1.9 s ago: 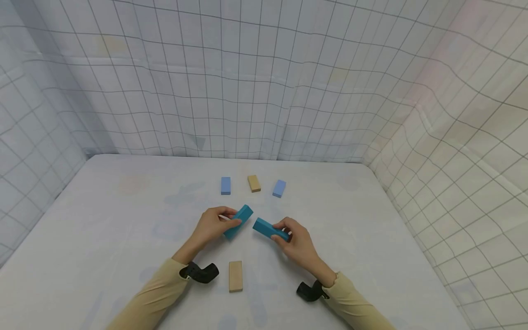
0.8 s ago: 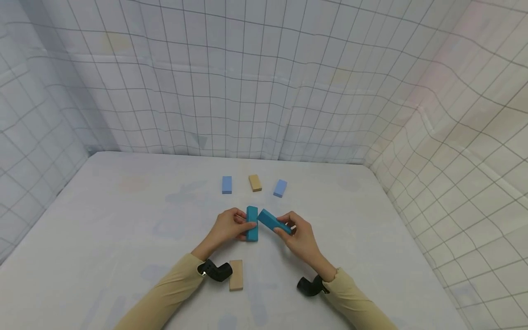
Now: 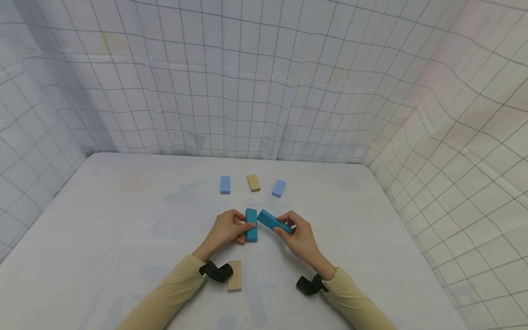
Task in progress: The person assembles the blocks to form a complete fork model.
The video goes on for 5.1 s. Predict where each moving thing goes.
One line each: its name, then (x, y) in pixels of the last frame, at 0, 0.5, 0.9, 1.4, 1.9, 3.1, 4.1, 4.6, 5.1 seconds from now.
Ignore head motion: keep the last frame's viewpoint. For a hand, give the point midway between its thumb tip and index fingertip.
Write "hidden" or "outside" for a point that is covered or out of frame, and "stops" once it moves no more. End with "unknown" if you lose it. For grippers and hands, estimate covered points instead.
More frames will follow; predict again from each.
long teal block: (274, 223) (273, 220) (269, 217) (263, 209) (257, 205) stops
right hand: (267, 225) (265, 223) (261, 219) (257, 209) (252, 204) stops

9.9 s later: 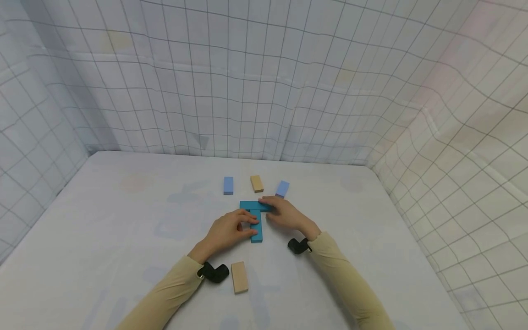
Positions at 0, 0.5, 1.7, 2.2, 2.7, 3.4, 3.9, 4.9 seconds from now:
natural wooden block: (239, 277) (239, 277) (240, 277) (242, 278) (248, 275) (253, 270) (259, 259) (258, 256)
right hand: (255, 207) (258, 219) (238, 274) (241, 274) (243, 279) (248, 275) (252, 264) (252, 262)

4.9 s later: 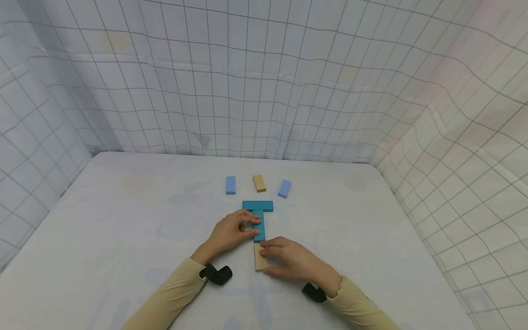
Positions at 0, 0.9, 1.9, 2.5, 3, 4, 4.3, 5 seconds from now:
left hand: (252, 228) (252, 228) (252, 228) (252, 228) (252, 232) (253, 241) stops
right hand: (254, 263) (254, 261) (254, 259) (253, 258) (255, 253) (257, 250) stops

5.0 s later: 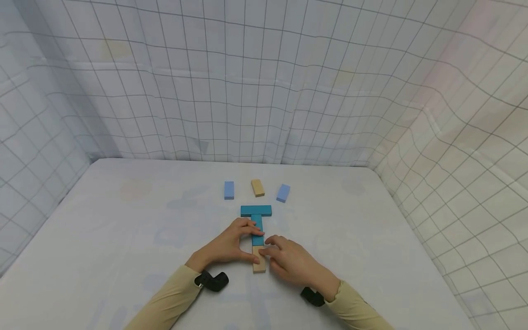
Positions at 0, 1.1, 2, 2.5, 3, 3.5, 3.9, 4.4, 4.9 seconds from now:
right hand: (256, 255) (259, 245) (272, 207) (274, 200) (276, 203) (274, 205) (273, 203) (271, 203) (266, 202)

